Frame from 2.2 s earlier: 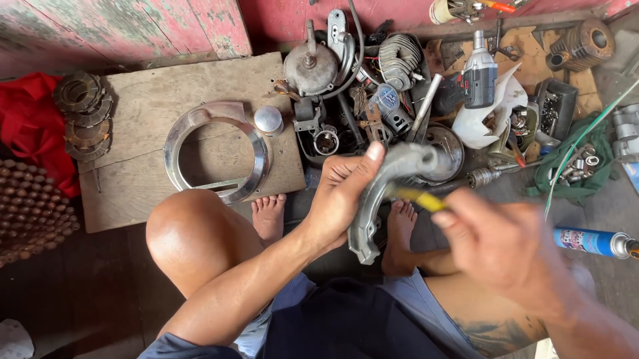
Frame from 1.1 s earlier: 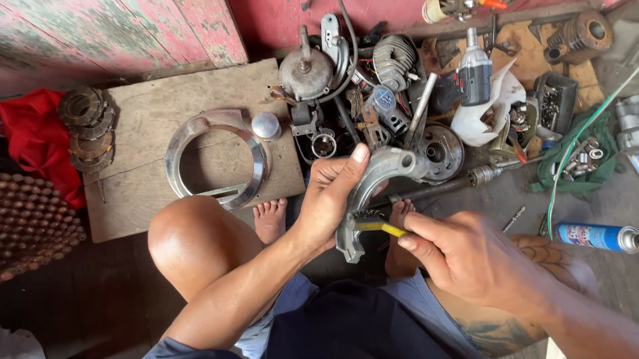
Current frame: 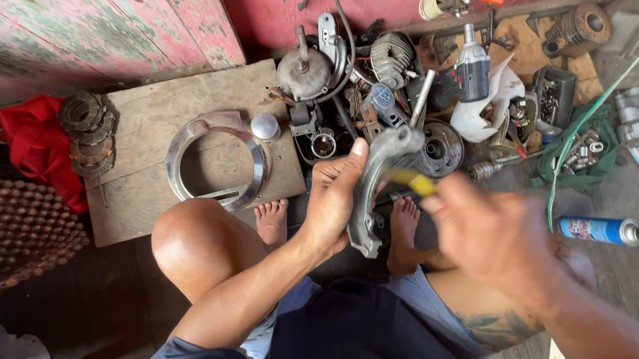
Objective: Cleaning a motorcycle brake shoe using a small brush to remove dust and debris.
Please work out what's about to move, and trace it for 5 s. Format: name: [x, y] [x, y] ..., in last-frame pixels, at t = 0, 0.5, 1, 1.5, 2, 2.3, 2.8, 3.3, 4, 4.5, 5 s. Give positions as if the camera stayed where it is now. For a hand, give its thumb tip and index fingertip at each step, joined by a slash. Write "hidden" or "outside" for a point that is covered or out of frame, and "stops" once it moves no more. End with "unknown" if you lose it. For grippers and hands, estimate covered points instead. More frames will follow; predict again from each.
curved gray metal brake shoe: [370, 177] [368, 184] [373, 190] [378, 199] [373, 177] [374, 187] [372, 192] [392, 210] [377, 189] [373, 182] [397, 198]
small yellow-handled wire brush: [421, 184] [401, 223] [407, 224] [404, 234] [417, 222] [411, 210] [419, 207] [437, 204] [424, 205] [427, 198] [473, 177]
left hand: [359, 144]/[372, 196] [369, 145]/[383, 193] [370, 159]/[365, 208] [384, 163]/[381, 210] [370, 139]/[388, 182] [375, 152]/[394, 189] [372, 155]/[372, 207] [394, 171]/[409, 215] [372, 151]/[369, 206] [365, 148]/[379, 194] [401, 169]/[397, 213]
right hand: [430, 198]/[451, 209] [410, 237]/[419, 246] [419, 236]/[408, 239] [416, 247]/[428, 253] [429, 231]/[455, 242] [420, 224]/[444, 240] [427, 226]/[446, 228] [393, 237]/[435, 207] [438, 220]/[446, 218] [443, 219]/[456, 216] [450, 202]/[459, 171]

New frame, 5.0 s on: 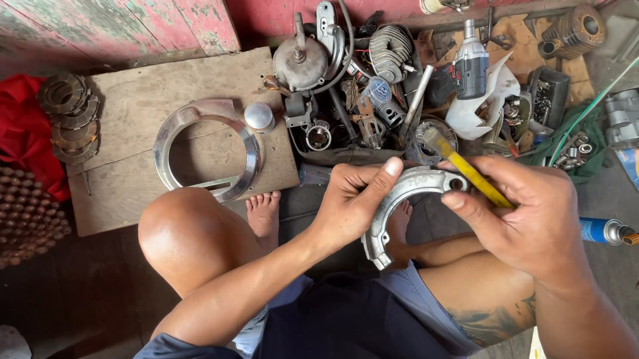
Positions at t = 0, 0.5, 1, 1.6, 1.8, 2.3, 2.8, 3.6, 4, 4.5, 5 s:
curved gray metal brake shoe: [393, 194] [420, 197] [400, 181] [394, 177] [393, 170] [394, 168] [400, 164] [394, 164] [391, 169] [384, 169] [368, 168]
small yellow-handled wire brush: [471, 174] [495, 148] [471, 164] [438, 184] [458, 167] [459, 171] [454, 168] [421, 192] [452, 166] [432, 182] [432, 174]
left hand: [398, 164]/[393, 210] [430, 232]/[442, 194] [412, 212]/[416, 167] [415, 213]/[411, 165] [415, 209]/[405, 153] [412, 206]/[397, 148] [417, 206]/[406, 146] [404, 201]/[391, 144] [389, 180]/[404, 142] [365, 150]/[389, 204] [354, 148]/[363, 185]
right hand: [447, 199]/[457, 168] [478, 171]/[464, 149] [477, 186]/[484, 150] [445, 210]/[447, 206] [467, 187]/[468, 175] [468, 195]/[468, 177] [463, 191]/[458, 177] [432, 213]/[429, 201] [459, 185]/[460, 174] [442, 202]/[442, 190] [440, 194]/[438, 176]

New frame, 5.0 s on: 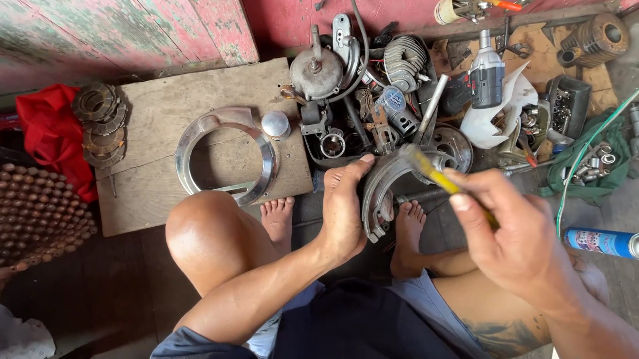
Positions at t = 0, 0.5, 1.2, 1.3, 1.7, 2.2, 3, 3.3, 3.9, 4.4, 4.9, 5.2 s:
curved gray metal brake shoe: [382, 177] [384, 178] [392, 186] [391, 183] [393, 185] [391, 190] [380, 173] [381, 172] [377, 172] [379, 174] [383, 176] [385, 175]
small yellow-handled wire brush: [446, 183] [440, 196] [440, 215] [417, 234] [425, 230] [415, 248] [441, 223] [418, 232] [426, 221] stops
left hand: [369, 157]/[377, 193] [374, 157]/[387, 208] [382, 165]/[394, 215] [381, 166]/[395, 207] [381, 171]/[383, 199] [382, 173]/[380, 202] [365, 154]/[370, 186] [361, 146]/[382, 175] [359, 145]/[384, 163] [361, 148]/[386, 170] [366, 150]/[382, 180] [370, 151]/[387, 178]
right hand: [454, 203]/[452, 185] [454, 216]/[453, 203] [455, 228]/[452, 220] [441, 249]/[424, 235] [443, 249]/[439, 241] [443, 256]/[418, 240] [457, 239]/[441, 214] [430, 239]/[432, 253] [440, 229]/[452, 239] [440, 228]/[452, 232] [440, 235]/[454, 240] [444, 229]/[458, 235]

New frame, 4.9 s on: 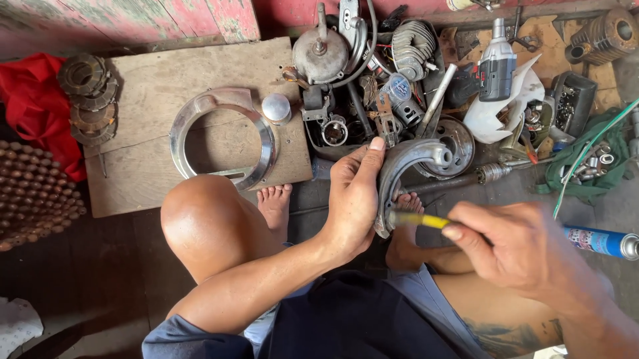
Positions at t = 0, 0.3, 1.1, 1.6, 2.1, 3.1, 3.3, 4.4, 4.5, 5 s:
curved gray metal brake shoe: [393, 168] [396, 167] [403, 176] [404, 177] [402, 179] [390, 165] [391, 165] [396, 151] [397, 151] [403, 153]
small yellow-handled wire brush: [434, 221] [437, 217] [436, 227] [435, 224] [431, 237] [467, 171] [458, 174] [465, 163] [477, 160] [462, 154]
left hand: [377, 139]/[392, 172] [381, 141]/[398, 170] [390, 147]/[403, 175] [393, 148]/[406, 182] [391, 149]/[411, 172] [375, 139]/[396, 166] [376, 139]/[388, 171] [364, 140]/[403, 159] [367, 142]/[409, 153] [371, 143]/[409, 151]
right hand: [449, 232]/[462, 236] [454, 225]/[467, 232] [453, 235]/[467, 240] [452, 232]/[469, 237] [446, 243]/[470, 250] [481, 185]/[494, 201] [469, 188]/[483, 204] [475, 182]/[479, 202] [490, 174]/[492, 196] [473, 171]/[478, 191]

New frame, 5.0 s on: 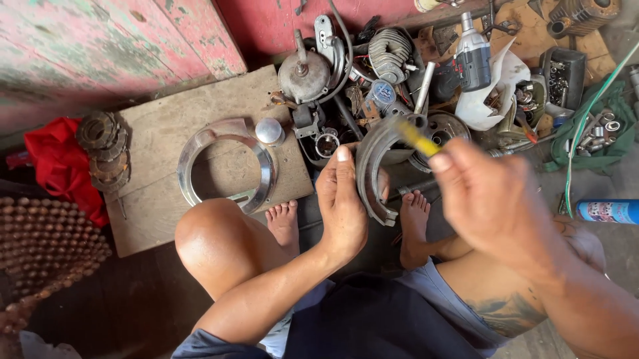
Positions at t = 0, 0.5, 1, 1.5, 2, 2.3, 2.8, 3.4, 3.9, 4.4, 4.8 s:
small yellow-handled wire brush: [426, 148] [427, 144] [443, 139] [421, 149] [423, 140] [412, 153] [414, 153] [409, 158] [423, 152] [424, 143] [413, 154]
left hand: [340, 151]/[377, 152] [337, 156]/[371, 157] [340, 158]/[374, 159] [341, 163]/[373, 167] [339, 161]/[372, 165] [337, 165]/[369, 167] [340, 165]/[369, 168] [338, 166]/[367, 169] [342, 170]/[372, 173] [341, 165]/[369, 170] [338, 165]/[365, 168]
right hand: [438, 162]/[449, 179] [438, 163]/[451, 182] [456, 158]/[462, 177] [433, 164]/[441, 193] [434, 155]/[446, 185] [424, 169]/[426, 188] [427, 170]/[438, 196] [418, 174]/[433, 194] [438, 169]/[439, 191] [438, 156]/[452, 182] [425, 171]/[432, 197]

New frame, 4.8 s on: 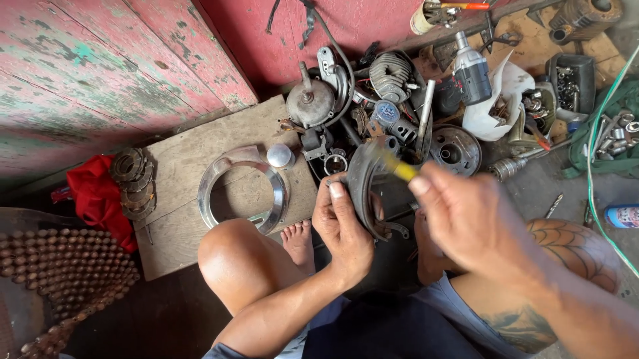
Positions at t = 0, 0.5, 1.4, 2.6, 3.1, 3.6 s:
curved gray metal brake shoe: [360, 178] [364, 177] [362, 182] [362, 175] [354, 165] [355, 165]
small yellow-handled wire brush: [404, 172] [412, 162] [412, 161] [408, 162] [388, 159] [390, 151]
left hand: [333, 186]/[360, 187] [336, 185]/[365, 187] [334, 189]/[361, 193] [336, 182]/[363, 178] [327, 171]/[352, 178] [328, 167]/[352, 178]
right hand: [416, 187]/[427, 211] [424, 176]/[436, 200] [425, 176]/[429, 198] [423, 174]/[431, 218] [399, 173]/[399, 197] [402, 164]/[410, 190]

